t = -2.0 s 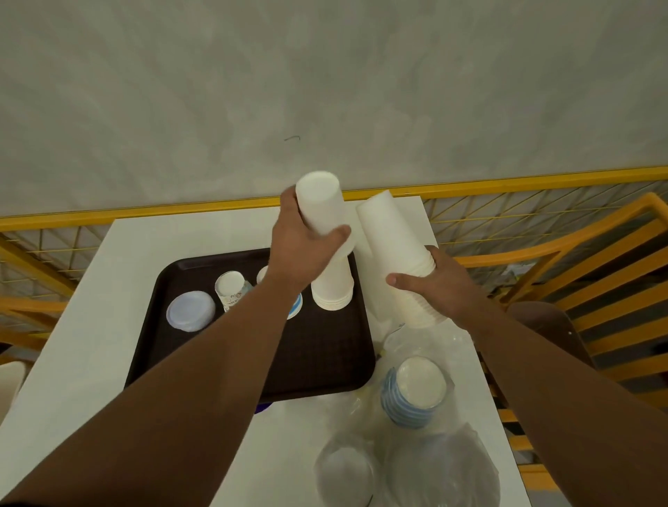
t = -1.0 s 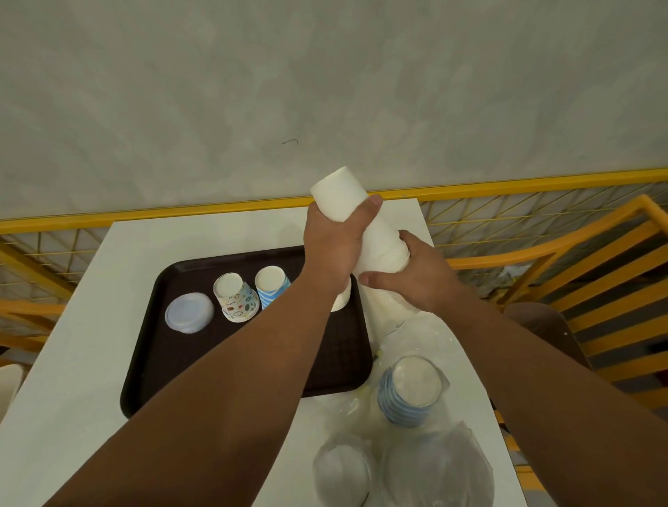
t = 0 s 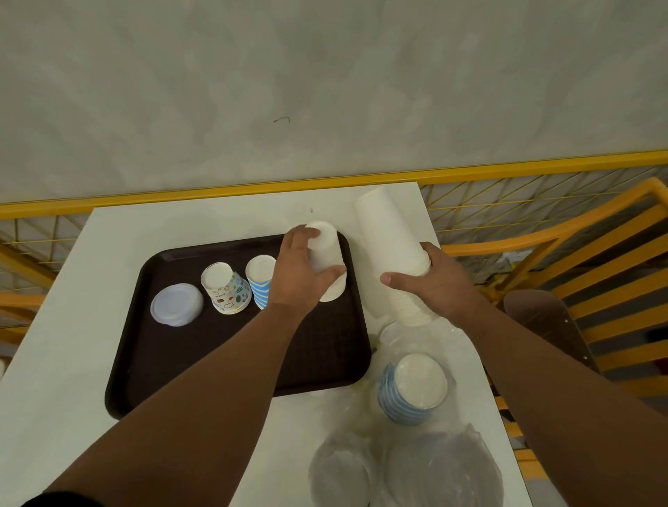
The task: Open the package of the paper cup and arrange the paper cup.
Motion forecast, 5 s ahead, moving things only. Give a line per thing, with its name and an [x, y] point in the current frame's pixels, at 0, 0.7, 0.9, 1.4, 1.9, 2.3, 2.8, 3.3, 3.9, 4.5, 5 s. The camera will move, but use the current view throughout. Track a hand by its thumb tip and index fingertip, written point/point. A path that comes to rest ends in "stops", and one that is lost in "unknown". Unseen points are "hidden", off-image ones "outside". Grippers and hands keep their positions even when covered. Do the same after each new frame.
stack of white paper cups: [396, 254] [380, 245] [385, 247] [397, 255] [391, 255] [379, 248] [388, 252] [400, 265] [394, 248] [401, 255] [414, 256]
white paper cup: hidden [347, 199] [319, 157] [316, 211] [323, 253] [323, 254] [322, 255] hidden hidden hidden hidden
white paper cup: hidden hidden hidden hidden hidden [358, 202] [306, 141] [323, 243] [319, 249] [319, 249] hidden
white paper cup: hidden hidden hidden hidden hidden hidden hidden hidden [380, 199] [303, 158] [322, 246]
left hand: [343, 267]/[317, 232] [383, 187]/[347, 193] [344, 132]/[302, 137] [342, 219]/[300, 187] [349, 259]/[306, 223] [389, 195]/[362, 195] [339, 131]/[290, 119] [345, 244]/[308, 219] [419, 199]/[378, 186] [337, 161]/[281, 136] [347, 255]/[307, 222]
right hand: [382, 274]/[403, 248] [360, 272]/[380, 237] [371, 274]/[394, 238] [383, 276]/[407, 250] [379, 279]/[401, 254] [368, 276]/[371, 245] [376, 283]/[401, 251] [383, 291]/[407, 265] [372, 282]/[379, 247] [382, 279]/[408, 255] [403, 281]/[408, 259]

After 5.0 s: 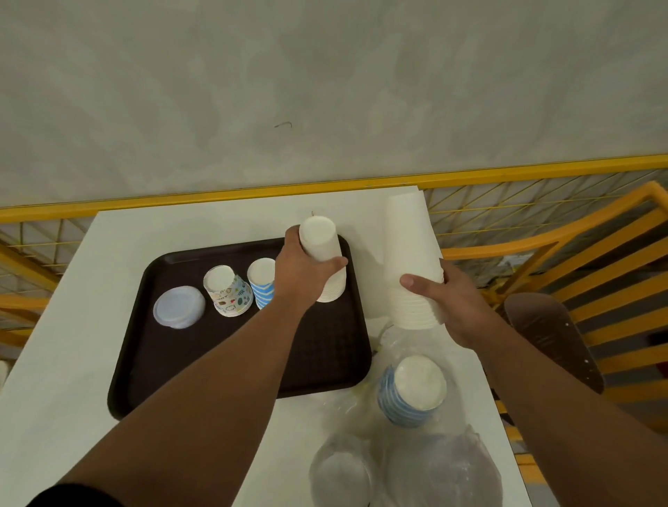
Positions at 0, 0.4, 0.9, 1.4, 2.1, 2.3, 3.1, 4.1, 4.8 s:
stack of white paper cups: [413, 259] [386, 247] [382, 229] [399, 237] [404, 246] [388, 253] [403, 248] [399, 257] [407, 255]
white paper cup: hidden [359, 199] [343, 186] [295, 165] [322, 247] hidden hidden hidden hidden
white paper cup: hidden hidden hidden hidden hidden [360, 209] [310, 202] [328, 266] hidden
white paper cup: hidden hidden hidden hidden hidden hidden hidden [335, 188] [323, 243]
left hand: [347, 258]/[308, 226] [387, 200]/[357, 194] [373, 179]/[349, 191] [325, 169]/[279, 148] [343, 233]/[284, 203] [375, 193]/[342, 187] [339, 204]/[295, 173] [339, 160]/[301, 155] [336, 251]/[313, 220]
right hand: [403, 284]/[408, 262] [375, 263]/[384, 235] [361, 251]/[383, 228] [391, 260]/[417, 240] [399, 276]/[413, 254] [377, 276]/[390, 249] [397, 279]/[421, 247] [387, 290]/[412, 245] [397, 287]/[421, 255]

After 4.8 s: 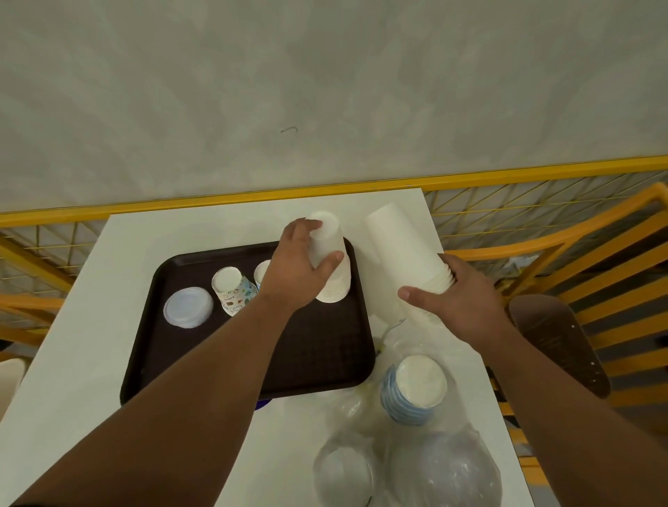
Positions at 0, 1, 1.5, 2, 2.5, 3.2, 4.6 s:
stack of white paper cups: [409, 257] [405, 234] [411, 250] [412, 254] [394, 245] [413, 241] [424, 254]
white paper cup: hidden [303, 147] [319, 194] [329, 242] hidden hidden hidden
white paper cup: hidden hidden hidden hidden [351, 216] [320, 200] [329, 252]
left hand: [340, 253]/[317, 223] [329, 136]/[283, 136] [338, 207]/[293, 154] [338, 252]/[316, 218] [360, 208]/[335, 201] [336, 207]/[305, 175] [329, 180]/[294, 149]
right hand: [400, 289]/[424, 257] [405, 257]/[434, 223] [411, 268]/[441, 237] [416, 274]/[436, 241] [398, 263]/[418, 229] [417, 262]/[443, 235] [432, 278]/[457, 247]

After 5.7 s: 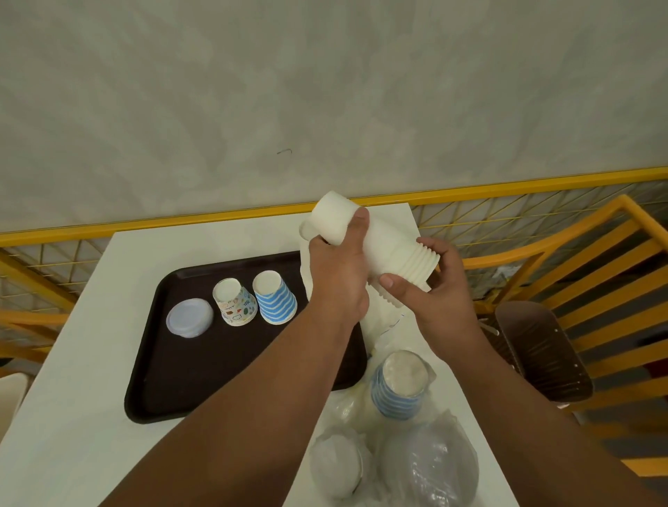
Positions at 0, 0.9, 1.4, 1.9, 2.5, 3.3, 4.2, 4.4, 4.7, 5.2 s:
stack of white paper cups: [388, 254] [402, 271] [378, 266] [392, 240] [407, 260] [380, 251] [403, 258] [397, 252] [367, 247] [395, 237]
white paper cup: [344, 223] [320, 245] [306, 231] hidden hidden hidden hidden hidden hidden hidden
white paper cup: hidden hidden [347, 243] [328, 193] [316, 244] hidden hidden hidden hidden hidden
white paper cup: hidden hidden hidden hidden hidden [350, 230] [320, 241] [315, 245] stops
white paper cup: hidden hidden hidden hidden hidden hidden hidden hidden [333, 227] [300, 164]
left hand: [365, 213]/[349, 225] [343, 253]/[300, 226] [357, 242]/[318, 225] [326, 184]/[289, 180] [326, 258]/[303, 226] [359, 233]/[322, 214] [329, 256]/[311, 223] [319, 217]/[294, 195] [347, 216]/[322, 206] [318, 155]/[278, 127]
right hand: [385, 279]/[414, 241] [413, 291]/[431, 262] [386, 285]/[405, 252] [387, 272]/[425, 228] [412, 281]/[440, 252] [384, 271]/[411, 238] [409, 276]/[436, 251] [405, 268]/[432, 242] [378, 270]/[403, 228] [410, 260]/[437, 235]

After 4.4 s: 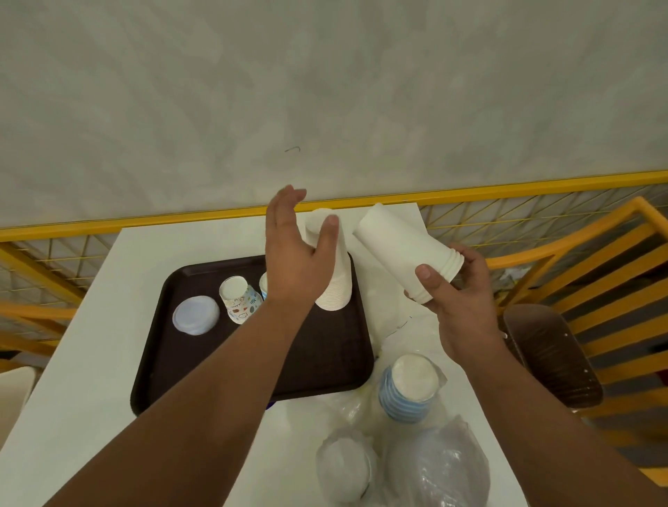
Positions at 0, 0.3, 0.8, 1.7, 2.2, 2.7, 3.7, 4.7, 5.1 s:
stack of white paper cups: [408, 253] [378, 247] [407, 238] [381, 245] [384, 233] [393, 225] [339, 202] [328, 243] [325, 254]
white paper cup: hidden [345, 226] [312, 162] hidden hidden [324, 246] hidden hidden hidden
white paper cup: hidden hidden hidden [353, 222] [355, 209] [305, 164] [328, 260] hidden hidden
left hand: [330, 216]/[304, 193] [358, 215]/[332, 205] [330, 153]/[290, 124] [370, 210]/[339, 202] [366, 192]/[338, 190] [306, 133]/[270, 135] [339, 182]/[310, 158] [340, 236]/[320, 211] [334, 240]/[312, 191]
right hand: [417, 270]/[444, 243] [390, 270]/[415, 228] [422, 261]/[450, 236] [388, 276]/[422, 234] [394, 252]/[427, 223] [425, 244]/[421, 242] [387, 219]/[373, 223] [328, 290]/[331, 254] [360, 272]/[375, 238]

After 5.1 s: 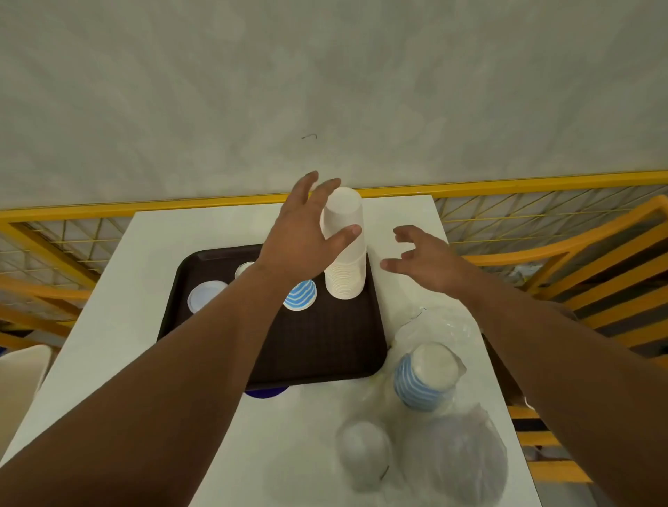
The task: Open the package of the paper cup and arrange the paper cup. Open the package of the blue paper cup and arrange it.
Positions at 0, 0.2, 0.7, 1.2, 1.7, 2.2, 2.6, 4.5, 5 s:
blue striped paper cups in plastic sleeve: [426, 377] [426, 377] [426, 377] [426, 378] [430, 342] [459, 239] [263, 332] [1, 417] [25, 415]
left hand: [356, 227]/[334, 177] [346, 241]/[319, 194] [370, 360]/[361, 315] [424, 397]/[460, 341] [443, 330]/[439, 291] [498, 208]/[442, 179] [301, 388]/[301, 307] outside outside/[45, 379]
right hand: [378, 260]/[393, 227] [396, 245]/[408, 218] [419, 305]/[424, 289] [511, 317]/[490, 318] [448, 356]/[436, 379] [502, 280]/[478, 278] [314, 386]/[296, 334] [172, 493]/[203, 476] [180, 471]/[138, 493]

